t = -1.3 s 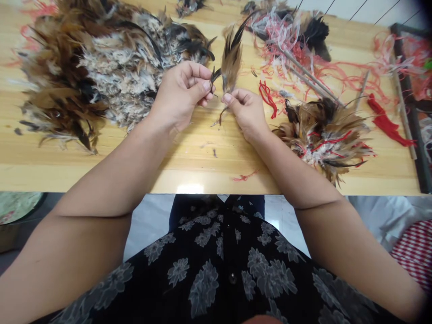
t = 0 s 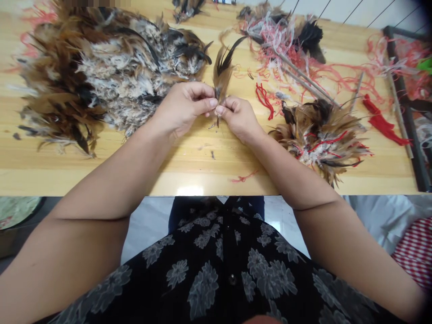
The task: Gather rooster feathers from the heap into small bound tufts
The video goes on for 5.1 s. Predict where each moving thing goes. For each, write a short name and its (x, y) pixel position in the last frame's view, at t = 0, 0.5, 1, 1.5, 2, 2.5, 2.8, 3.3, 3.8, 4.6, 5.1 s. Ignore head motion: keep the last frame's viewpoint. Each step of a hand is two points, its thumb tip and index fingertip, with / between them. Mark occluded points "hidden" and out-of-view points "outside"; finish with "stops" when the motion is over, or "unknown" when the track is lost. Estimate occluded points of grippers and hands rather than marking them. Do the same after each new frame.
tuft of brown and black rooster feathers: (221, 77) (214, 79) (232, 61) (242, 59) (230, 68) (226, 72) (226, 72) (224, 71) (217, 79) (231, 67) (233, 66)
left hand: (230, 104)/(208, 100) (227, 104)/(204, 105) (224, 99)/(208, 100) (223, 110)/(216, 114) (214, 97)/(214, 99) (214, 97)/(210, 99) (220, 99)/(212, 92) (226, 97)/(217, 102) (228, 104)/(212, 106) (204, 114)/(198, 112) (211, 98)/(199, 98)
right hand: (195, 101)/(219, 115) (192, 106)/(217, 116) (206, 83)/(227, 101) (223, 85)/(229, 100) (212, 93)/(225, 108) (205, 93)/(223, 111) (204, 95)/(225, 112) (204, 95)/(222, 112) (210, 107)/(221, 114) (216, 95)/(226, 107) (213, 93)/(225, 107)

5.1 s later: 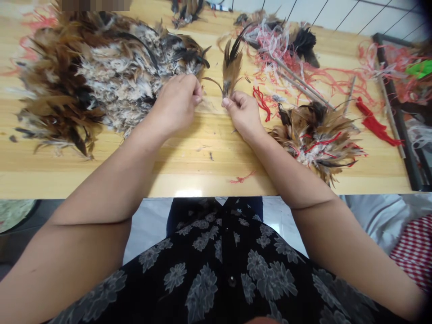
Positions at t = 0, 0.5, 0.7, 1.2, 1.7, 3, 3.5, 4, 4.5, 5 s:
tuft of brown and black rooster feathers: (231, 70) (227, 75) (221, 77) (217, 83) (216, 80) (195, 66) (201, 71) (213, 78) (227, 68) (225, 70)
left hand: (210, 100)/(198, 100) (216, 102)/(206, 97) (217, 106)/(206, 100) (226, 106)/(210, 103) (218, 110)/(214, 109) (218, 85)/(196, 97) (220, 92)/(198, 103) (222, 98)/(206, 103) (194, 70)/(176, 70) (166, 85)/(161, 83)
right hand: (212, 96)/(224, 109) (214, 103)/(222, 111) (209, 108)/(220, 114) (207, 111)/(214, 117) (219, 110)/(212, 116) (200, 105)/(205, 113) (196, 107)/(205, 114) (195, 107)/(208, 113) (213, 96)/(222, 108) (217, 96)/(220, 108)

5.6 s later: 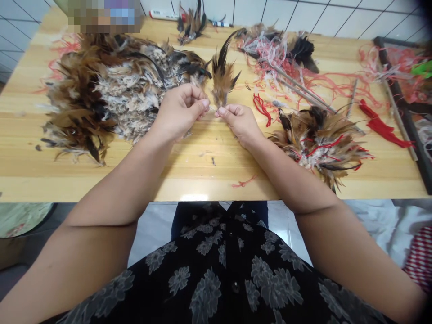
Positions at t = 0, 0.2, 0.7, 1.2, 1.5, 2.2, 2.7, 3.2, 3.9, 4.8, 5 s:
tuft of brown and black rooster feathers: (221, 83) (219, 85) (230, 78) (230, 79) (229, 80) (224, 84) (228, 89) (234, 90) (230, 83) (222, 87) (224, 88)
left hand: (217, 98)/(197, 104) (215, 102)/(199, 106) (202, 93)/(185, 90) (201, 98)/(186, 99) (210, 90)/(192, 95) (221, 106)/(207, 110) (220, 110)/(209, 109) (225, 109)/(213, 109) (221, 102)/(209, 104) (223, 111)/(209, 113) (223, 111)/(207, 112)
right hand: (203, 104)/(215, 118) (199, 107)/(215, 120) (206, 100)/(221, 113) (209, 95)/(222, 111) (208, 96)/(221, 112) (206, 106)/(223, 118) (202, 110)/(223, 120) (206, 108)/(222, 118) (202, 100)/(219, 114) (194, 112)/(217, 122) (194, 112)/(215, 122)

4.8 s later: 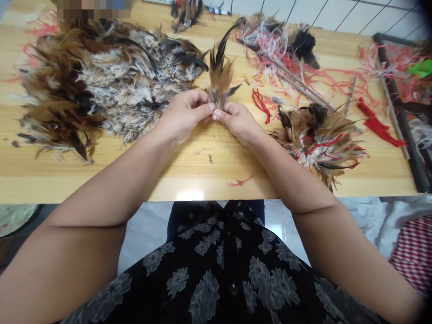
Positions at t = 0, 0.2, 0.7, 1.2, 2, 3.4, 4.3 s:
tuft of brown and black rooster feathers: (220, 81) (222, 82) (223, 82) (213, 85) (208, 83) (218, 74) (211, 79)
left hand: (221, 106)/(206, 108) (221, 107)/(204, 107) (227, 101)/(204, 101) (228, 110)/(212, 108) (225, 103)/(209, 112) (178, 113)/(172, 115) (223, 112)/(204, 112)
right hand: (190, 107)/(214, 118) (191, 107)/(213, 118) (191, 103)/(215, 119) (199, 111)/(214, 124) (194, 112)/(211, 122) (210, 97)/(218, 114) (201, 101)/(215, 116)

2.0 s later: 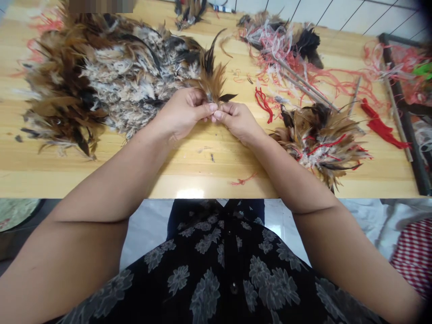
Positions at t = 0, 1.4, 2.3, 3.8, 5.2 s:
tuft of brown and black rooster feathers: (211, 81) (221, 72) (215, 77) (213, 83) (193, 74)
left hand: (229, 101)/(212, 110) (181, 111)/(174, 112) (226, 110)/(207, 110) (230, 116)/(214, 108) (210, 101)/(202, 100)
right hand: (196, 110)/(213, 121) (212, 95)/(220, 113) (203, 99)/(217, 114) (214, 108)/(216, 116) (197, 99)/(206, 117)

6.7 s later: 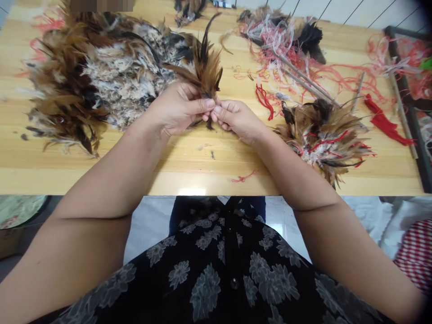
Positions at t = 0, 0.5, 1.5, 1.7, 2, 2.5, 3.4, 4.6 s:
tuft of brown and black rooster feathers: (205, 74) (194, 64) (198, 71) (191, 65) (197, 70) (190, 66) (208, 82) (231, 61)
left hand: (228, 98)/(211, 100) (213, 84)/(201, 89) (212, 94)/(209, 102) (209, 85)/(201, 91) (215, 92)/(206, 97) (210, 92)/(203, 92) (223, 113)/(209, 110) (207, 120)/(208, 111)
right hand: (190, 101)/(210, 118) (190, 98)/(213, 110) (193, 96)/(212, 116) (196, 91)/(211, 114) (193, 96)/(211, 115) (198, 90)/(210, 110) (193, 120)/(209, 125) (222, 92)/(226, 102)

